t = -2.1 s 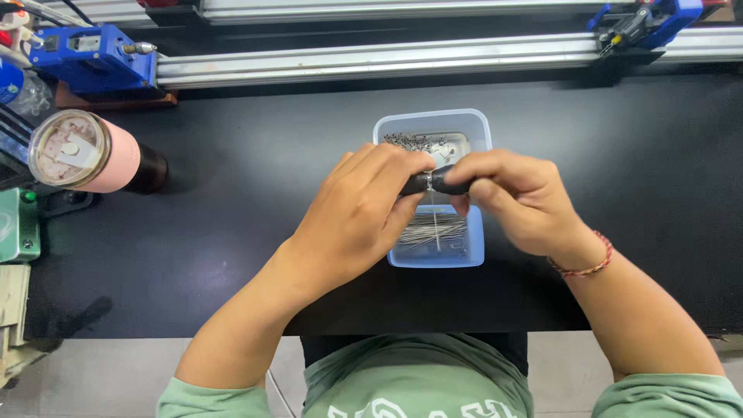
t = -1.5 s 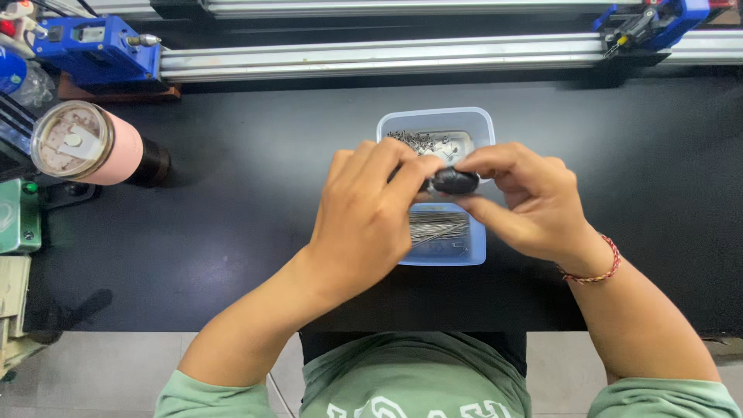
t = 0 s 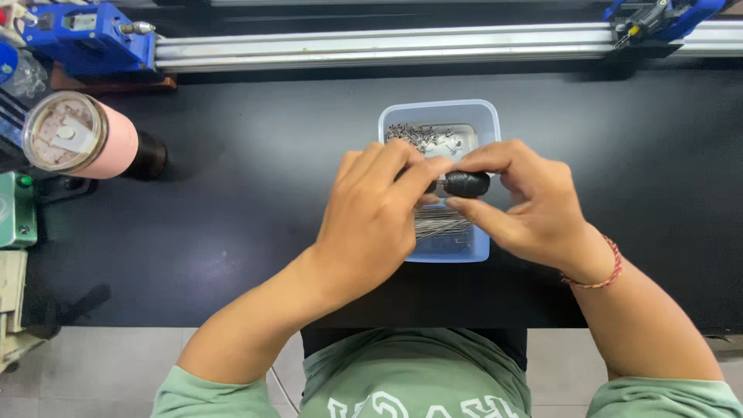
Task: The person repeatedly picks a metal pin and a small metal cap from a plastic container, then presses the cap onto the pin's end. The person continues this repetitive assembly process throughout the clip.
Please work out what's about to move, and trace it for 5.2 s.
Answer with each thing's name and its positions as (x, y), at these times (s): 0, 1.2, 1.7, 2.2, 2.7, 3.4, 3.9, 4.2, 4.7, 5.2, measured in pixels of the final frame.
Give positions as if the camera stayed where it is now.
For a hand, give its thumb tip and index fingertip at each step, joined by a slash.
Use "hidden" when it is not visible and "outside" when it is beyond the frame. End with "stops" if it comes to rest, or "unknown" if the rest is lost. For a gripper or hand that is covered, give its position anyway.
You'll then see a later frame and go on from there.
black-handled tool with metal shaft: (425, 185) (391, 175) (409, 207) (418, 188) (410, 169) (406, 173) (414, 180) (418, 179) (428, 183) (429, 185)
black oval winding tool: (467, 183) hidden hidden (523, 183) (468, 170) (467, 167) (453, 177) (463, 176) (467, 180) (468, 181)
thin metal pin: hidden (433, 181) (447, 206) (433, 168) (420, 132) (420, 139) (428, 179) (440, 163) (444, 181) (445, 172)
left hand: (422, 183)/(451, 163) (396, 188)/(415, 171) (436, 231)/(440, 209) (436, 209)/(445, 178) (409, 178)/(424, 157) (408, 182)/(423, 158) (412, 192)/(431, 165) (423, 189)/(426, 161) (423, 174)/(449, 163) (419, 177)/(443, 164)
right hand: (452, 202)/(468, 166) (472, 199)/(457, 186) (467, 190)/(460, 203) (487, 185)/(486, 141) (479, 182)/(479, 165) (475, 180)/(480, 175) (474, 184)/(463, 170) (477, 184)/(455, 161) (463, 201)/(472, 164) (469, 198)/(477, 166)

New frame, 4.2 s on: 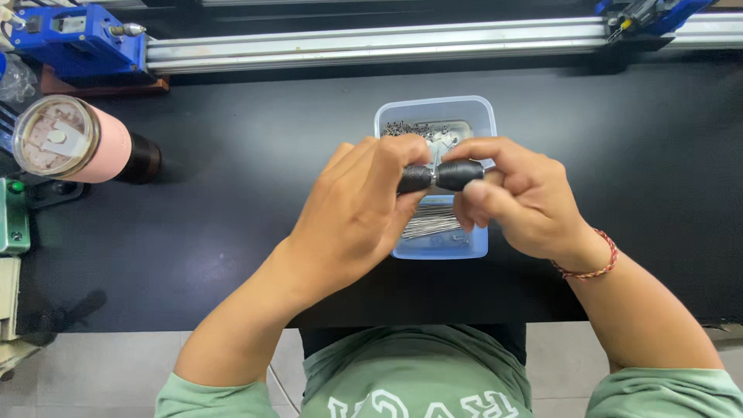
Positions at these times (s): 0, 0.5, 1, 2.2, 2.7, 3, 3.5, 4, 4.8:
black-handled tool with metal shaft: (413, 179) (423, 183) (425, 185) (427, 182) (390, 151) (394, 155) (394, 177) (411, 204) (409, 172)
black oval winding tool: (459, 175) (463, 179) (463, 180) (467, 180) (481, 191) (489, 198) (504, 210) (510, 201) (470, 169)
thin metal pin: (435, 163) (440, 180) (441, 172) (441, 179) hidden hidden hidden hidden hidden
thin metal pin: hidden hidden hidden hidden hidden hidden (436, 176) (444, 204) (422, 127)
left hand: (419, 188)/(421, 161) (419, 173)/(445, 162) (415, 177)/(439, 164) (405, 166)/(454, 136) (390, 167)/(406, 116) (394, 170)/(413, 123) (405, 194)/(416, 173) (435, 225)/(440, 203) (410, 180)/(423, 160)
right hand: (473, 182)/(450, 160) (459, 200)/(467, 163) (465, 196)/(472, 164) (454, 201)/(467, 165) (447, 234)/(452, 234) (457, 222)/(455, 236) (464, 208)/(464, 204) (464, 180)/(456, 200) (470, 186)/(475, 140)

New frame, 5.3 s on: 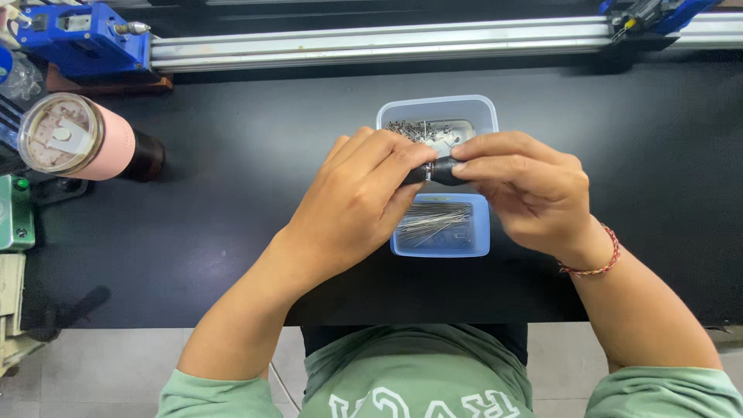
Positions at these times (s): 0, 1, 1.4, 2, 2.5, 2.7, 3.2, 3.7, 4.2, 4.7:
black-handled tool with metal shaft: (414, 174) (431, 183) (424, 178) (426, 181) (423, 187) (390, 159) (389, 149) (412, 205) (422, 199) (414, 172)
black oval winding tool: (449, 171) (471, 182) (465, 176) (469, 182) (462, 185) (485, 174) hidden hidden hidden (464, 169)
thin metal pin: (426, 137) (447, 206) (440, 177) (444, 188) (437, 184) hidden hidden hidden hidden hidden
thin metal pin: hidden hidden hidden hidden hidden hidden hidden (447, 199) (448, 198) (421, 136)
left hand: (414, 181)/(429, 159) (423, 173)/(454, 135) (427, 175)/(437, 122) (408, 179)/(449, 131) (395, 162)/(452, 133) (402, 179)/(423, 114) (390, 161)/(406, 114) (436, 231)/(439, 204) (442, 217)/(456, 193) (419, 178)/(426, 157)
right hand: (475, 170)/(460, 174) (484, 146)/(483, 227) (470, 181)/(469, 167) (487, 152)/(472, 232) (445, 203)/(457, 172) (463, 182)/(483, 167) (455, 221)/(467, 230) (460, 181)/(459, 197) (466, 174)/(459, 175) (473, 184)/(470, 158)

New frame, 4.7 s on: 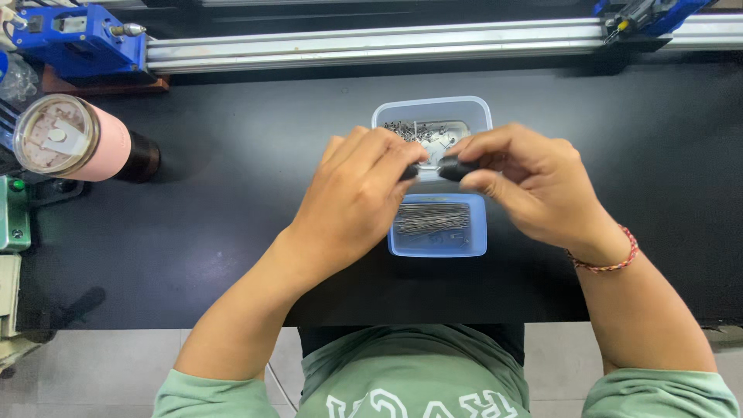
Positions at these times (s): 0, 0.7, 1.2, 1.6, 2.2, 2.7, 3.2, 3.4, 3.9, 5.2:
black-handled tool with metal shaft: (409, 172) (406, 176) (402, 176) (405, 177) (404, 177) (405, 177) (399, 186) (396, 179) (401, 180) (385, 165)
black oval winding tool: (457, 168) (451, 173) (449, 176) (454, 178) (457, 179) (452, 180) (477, 182) hidden hidden hidden
thin metal pin: (416, 136) (434, 191) hidden hidden hidden hidden (430, 184) (427, 174) (436, 177) hidden
left hand: (413, 178)/(421, 156) (413, 189)/(419, 159) (391, 175)/(431, 161) (384, 183)/(437, 160) (389, 184)/(437, 163) (395, 184)/(440, 159) (423, 205)/(421, 110) (417, 199)/(418, 118) (420, 200)/(427, 132) (394, 183)/(406, 126)
right hand: (467, 183)/(464, 157) (461, 200)/(445, 157) (459, 209)/(463, 145) (476, 153)/(466, 216) (462, 190)/(464, 147) (462, 173)/(457, 145) (459, 191)/(468, 176) (461, 182)/(454, 154) (447, 179)/(440, 166) (463, 214)/(469, 228)

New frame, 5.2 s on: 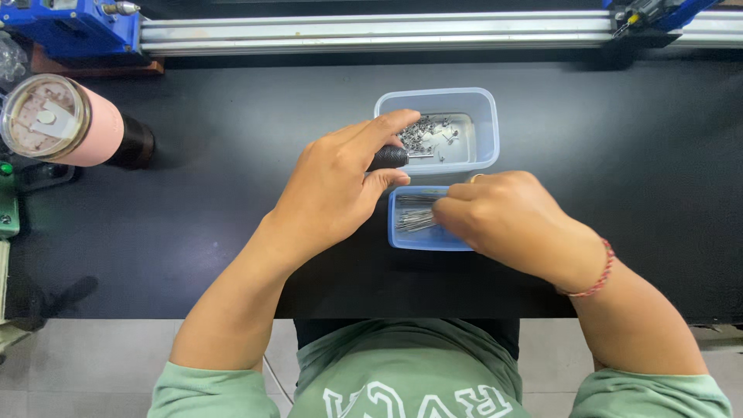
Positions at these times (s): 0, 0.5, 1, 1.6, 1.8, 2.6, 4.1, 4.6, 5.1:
black-handled tool with metal shaft: (389, 158) (412, 203) (418, 199) (409, 165) (402, 163) (409, 178) stops
black oval winding tool: hidden hidden hidden (464, 163) (462, 158) (446, 173) (459, 177) (462, 179) (467, 172)
thin metal pin: hidden (475, 163) (444, 194) (416, 128) (414, 125) (423, 182) hidden hidden (439, 173)
left hand: (398, 176)/(412, 118) (432, 228)/(439, 201) (436, 215)/(452, 195) (405, 175)/(420, 151) (403, 172)/(417, 146) (408, 188)/(428, 162) (413, 175)/(446, 160) (419, 177)/(448, 165) (433, 196)/(423, 89)
right hand: (466, 210)/(472, 224) (459, 180)/(455, 192) (459, 178)/(454, 179) (473, 172)/(469, 153) (467, 178)/(466, 150) (470, 177)/(444, 188) (476, 139)/(476, 226) (478, 140)/(470, 226) (452, 190)/(459, 159)

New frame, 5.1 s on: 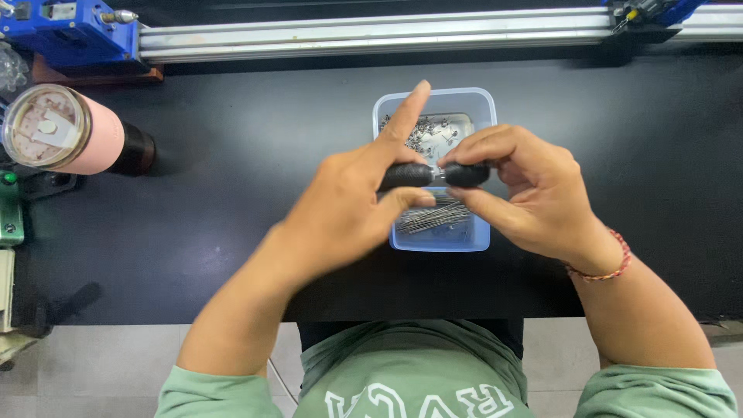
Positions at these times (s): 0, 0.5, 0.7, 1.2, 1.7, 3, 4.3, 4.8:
black-handled tool with metal shaft: (407, 175) (387, 147) (390, 161) (413, 206) (417, 202) (415, 181) (401, 179) (405, 181)
black oval winding tool: (466, 174) hidden hidden hidden hidden (457, 177) (452, 183) (454, 185)
thin metal pin: hidden hidden hidden (446, 202) (452, 170) (432, 162) hidden hidden
left hand: (432, 199)/(420, 92) (384, 157)/(406, 107) (374, 172)/(414, 135) (436, 231)/(439, 203) (437, 221)/(452, 195) (423, 186)/(422, 166) (382, 186)/(438, 165) (399, 187)/(443, 166)
right hand: (451, 192)/(458, 161) (460, 223)/(458, 237) (442, 217)/(457, 218) (462, 189)/(455, 199) (462, 172)/(465, 150) (470, 173)/(455, 199) (474, 160)/(444, 168) (472, 159)/(448, 185)

